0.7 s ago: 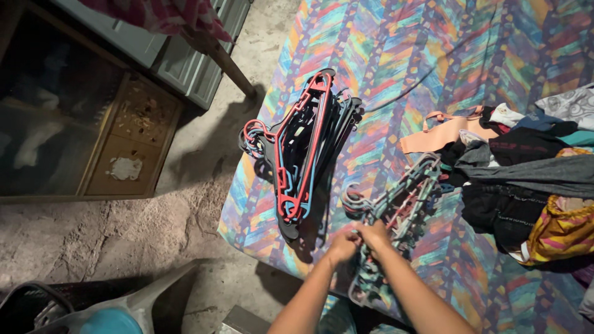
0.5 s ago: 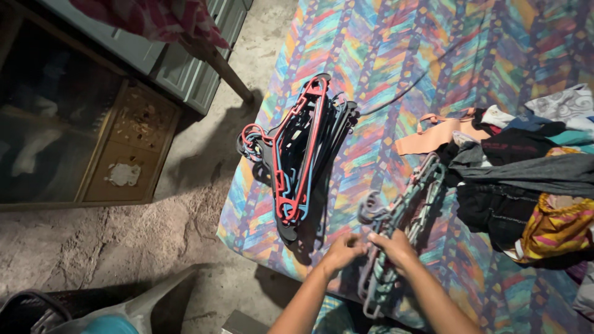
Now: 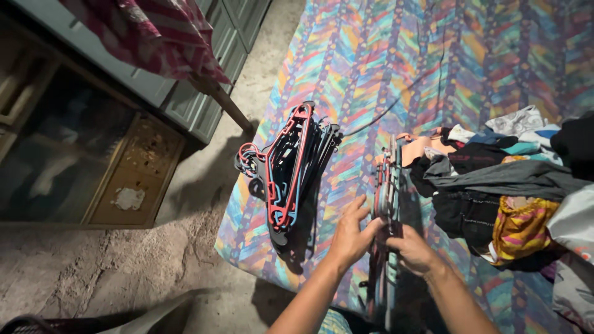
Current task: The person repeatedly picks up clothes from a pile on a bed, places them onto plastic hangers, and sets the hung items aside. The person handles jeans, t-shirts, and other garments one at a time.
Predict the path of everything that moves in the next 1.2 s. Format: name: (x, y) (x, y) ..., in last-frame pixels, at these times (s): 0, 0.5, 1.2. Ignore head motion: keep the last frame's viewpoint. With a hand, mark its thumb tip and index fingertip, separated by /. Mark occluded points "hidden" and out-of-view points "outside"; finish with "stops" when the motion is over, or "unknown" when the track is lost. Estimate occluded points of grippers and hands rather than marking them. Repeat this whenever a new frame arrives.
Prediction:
bunch of pastel plastic hangers: (386, 227) (374, 229) (305, 220)
left hand: (381, 223)/(374, 205) (393, 222)/(391, 217) (305, 229)/(314, 219)
right hand: (384, 242)/(376, 234) (387, 251)/(378, 243) (317, 248)/(311, 244)

